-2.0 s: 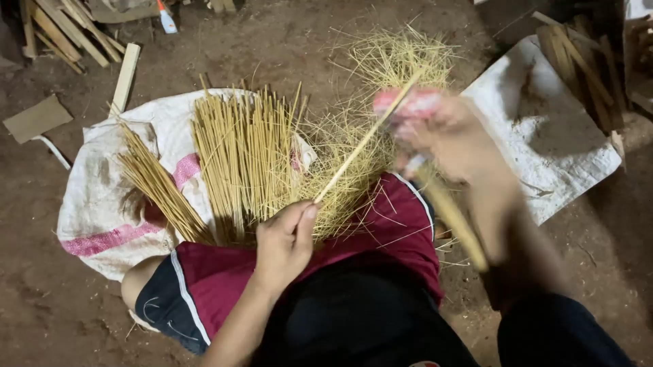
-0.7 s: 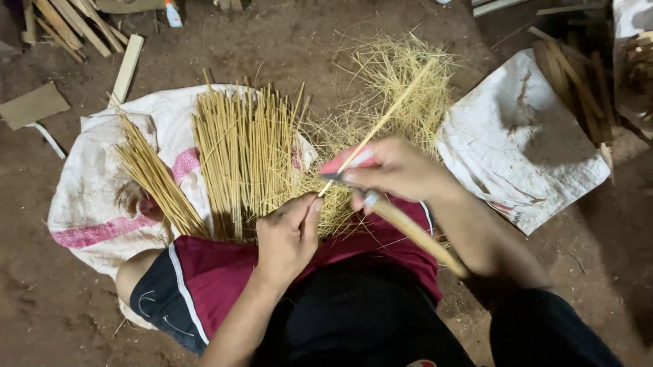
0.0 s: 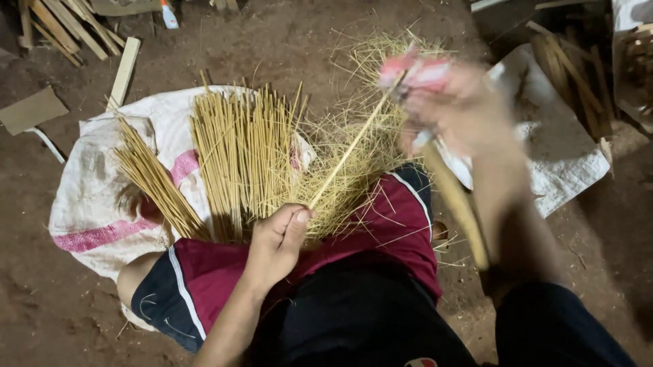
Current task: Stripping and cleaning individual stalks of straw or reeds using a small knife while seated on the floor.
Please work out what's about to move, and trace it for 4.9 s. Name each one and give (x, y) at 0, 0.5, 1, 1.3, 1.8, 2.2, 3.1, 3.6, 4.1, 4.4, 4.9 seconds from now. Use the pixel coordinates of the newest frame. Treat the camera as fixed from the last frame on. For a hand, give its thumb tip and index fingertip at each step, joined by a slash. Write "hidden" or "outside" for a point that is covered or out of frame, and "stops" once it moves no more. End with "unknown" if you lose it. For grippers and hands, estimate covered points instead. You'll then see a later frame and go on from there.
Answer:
knife with long wooden handle: (441, 175) (461, 159) (400, 204) (436, 181) (435, 178) (441, 168) (415, 193) (428, 187) (416, 192) (412, 193) (426, 184)
thin yellow reed stalk: (353, 146) (345, 158) (291, 173) (345, 144) (373, 122) (368, 123) (372, 125) (360, 135) (358, 137) (349, 146) (323, 165)
left hand: (301, 213)/(317, 215) (297, 222)/(306, 230) (326, 157)/(339, 150) (290, 187)/(289, 184) (301, 193)/(304, 195) (296, 194)/(293, 190) (304, 189)/(305, 186) (297, 188)/(297, 191) (297, 188)/(297, 190) (293, 191)/(291, 192) (309, 183)/(308, 182)
right hand: (419, 97)/(394, 72) (433, 64)/(421, 47) (367, 139)/(350, 132) (414, 107)/(398, 94) (411, 104)/(392, 83) (415, 92)/(407, 89) (380, 135)/(360, 122) (385, 119)/(369, 91) (382, 128)/(365, 103) (379, 137)/(361, 124) (404, 116)/(383, 97)

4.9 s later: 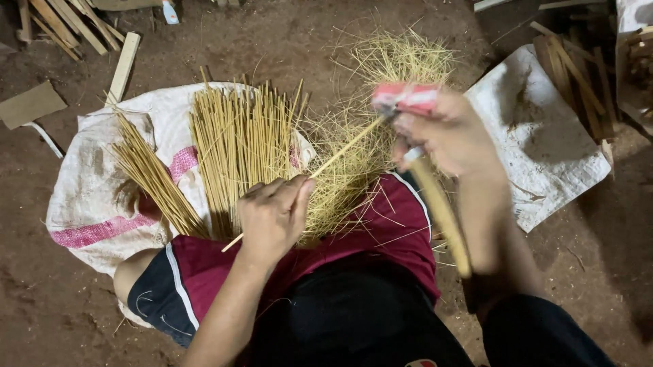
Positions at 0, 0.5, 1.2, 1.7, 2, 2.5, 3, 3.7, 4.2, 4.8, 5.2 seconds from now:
knife with long wooden handle: (428, 186) (426, 188) (405, 203) (388, 211) (436, 179) (469, 155) (318, 196) (260, 203) (285, 178) (305, 187) (316, 185)
thin yellow reed stalk: (324, 165) (318, 170) (389, 119) (405, 102) (372, 127) (279, 137) (144, 155) hidden hidden hidden hidden
left hand: (310, 183)/(309, 182) (300, 186)/(297, 186) (304, 186)/(306, 186) (314, 178)/(315, 179) (280, 192)/(280, 193) (223, 204)/(220, 203) (180, 200)/(183, 208) (187, 195)/(163, 210) (231, 177)/(228, 176) (226, 177)/(227, 179) (221, 179)/(216, 175)
right hand: (407, 117)/(386, 97) (402, 122)/(383, 102) (376, 141)/(358, 127) (351, 162)/(333, 152) (417, 113)/(401, 99) (456, 63)/(445, 39) (250, 147)/(245, 142) (188, 174)/(191, 176) (226, 136)/(231, 138) (253, 141)/(255, 144) (263, 134)/(263, 136)

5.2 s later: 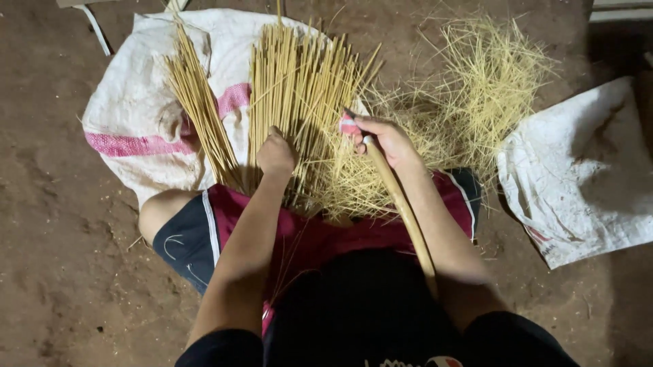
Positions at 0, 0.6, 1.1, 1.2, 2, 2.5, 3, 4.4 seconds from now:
knife with long wooden handle: (398, 196) (422, 202) (461, 228) (498, 236) (559, 277) (582, 264) (487, 318) (573, 295)
thin yellow reed stalk: hidden (299, 100) (405, 138) (447, 142) (440, 158) (472, 181) (509, 162) (513, 203)
left hand: (278, 144)/(274, 137) (308, 124)/(308, 123) (376, 166)/(378, 153) (381, 192)/(376, 176) (349, 235)/(360, 227) (361, 241)/(371, 237) (399, 228)/(405, 218) (388, 256)/(402, 251)
right hand: (357, 119)/(354, 120) (397, 106)/(388, 103) (434, 134)/(428, 113) (486, 135)/(481, 112) (562, 161)/(551, 139) (608, 161)/(606, 125) (463, 216)/(451, 182) (590, 190)/(576, 169)

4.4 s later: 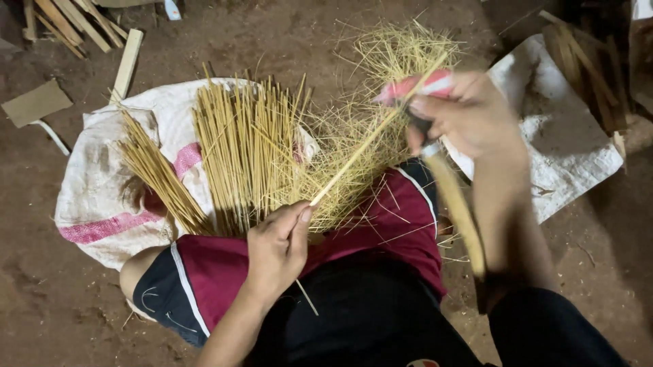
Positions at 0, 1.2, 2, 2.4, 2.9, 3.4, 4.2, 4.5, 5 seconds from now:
knife with long wooden handle: (449, 189) (462, 178) (401, 227) (398, 223) (406, 214) (426, 194) (412, 221) (458, 194) (416, 213)
thin yellow reed stalk: (375, 133) (370, 143) (378, 117) (378, 112) (365, 124) (366, 122) (357, 147) (350, 157) (359, 144)
left hand: (303, 211)/(317, 205) (302, 224)/(311, 222) (313, 199)/(325, 193) (313, 196)/(325, 190) (301, 207)/(312, 200) (302, 206)/(319, 202) (294, 222)/(310, 211) (286, 226)/(295, 215) (297, 212)/(304, 202)
right hand: (423, 102)/(402, 90) (437, 86)/(420, 67) (349, 170)/(329, 166) (344, 167)/(326, 163) (396, 103)/(376, 89) (385, 117)/(362, 109) (358, 157)/(341, 153) (439, 101)/(431, 95) (368, 141)/(347, 135)

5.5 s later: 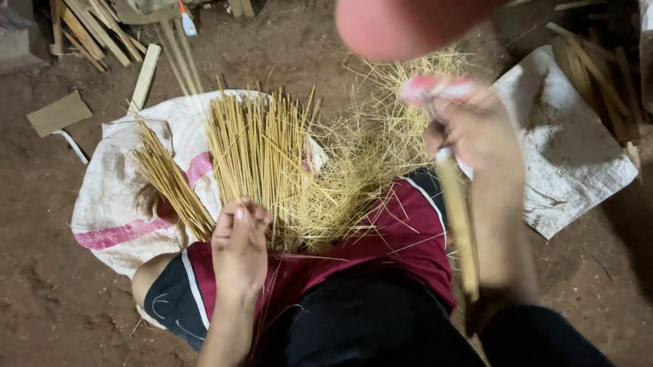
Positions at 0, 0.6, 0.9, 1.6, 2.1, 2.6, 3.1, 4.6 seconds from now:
knife with long wooden handle: (454, 196) (407, 226) (421, 222) (427, 218) (458, 203) (465, 194) (448, 209) (424, 227)
thin yellow reed stalk: (204, 117) (295, 204) (332, 168) (353, 148) (343, 160) (338, 165) (338, 168) (338, 173)
left hand: (244, 206)/(249, 198) (341, 214)/(344, 204) (294, 208)/(297, 204) (299, 205)/(299, 201) (288, 218)/(287, 214) (282, 220)/(281, 215) (282, 218)/(281, 217) (292, 220)/(291, 220)
right hand: (443, 100)/(425, 89) (362, 153)/(355, 147) (383, 133)/(372, 120) (379, 138)/(360, 118) (426, 105)/(410, 93) (446, 90)/(430, 63) (417, 114)/(396, 91) (369, 150)/(352, 141)

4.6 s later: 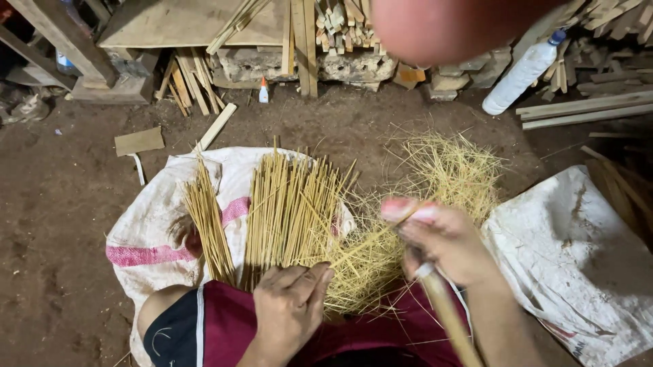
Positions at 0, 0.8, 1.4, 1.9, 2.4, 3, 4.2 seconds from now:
knife with long wooden handle: (444, 306) (459, 307) (424, 308) (451, 279) (417, 305) (422, 309) (392, 317)
thin yellow reed stalk: (373, 238) (381, 241) (283, 224) (373, 216) (362, 224) (391, 218) (387, 209)
left hand: (325, 269)/(324, 269) (320, 276)/(319, 275) (329, 217)/(331, 214) (313, 251)/(309, 238) (313, 255)/(315, 260) (335, 261)/(341, 269) (313, 261)/(317, 248)
right hand: (404, 224)/(390, 214) (425, 222)/(408, 215) (385, 226)/(367, 220) (439, 194)/(428, 184) (384, 224)/(367, 215) (379, 239)/(365, 230) (346, 249)/(332, 238)

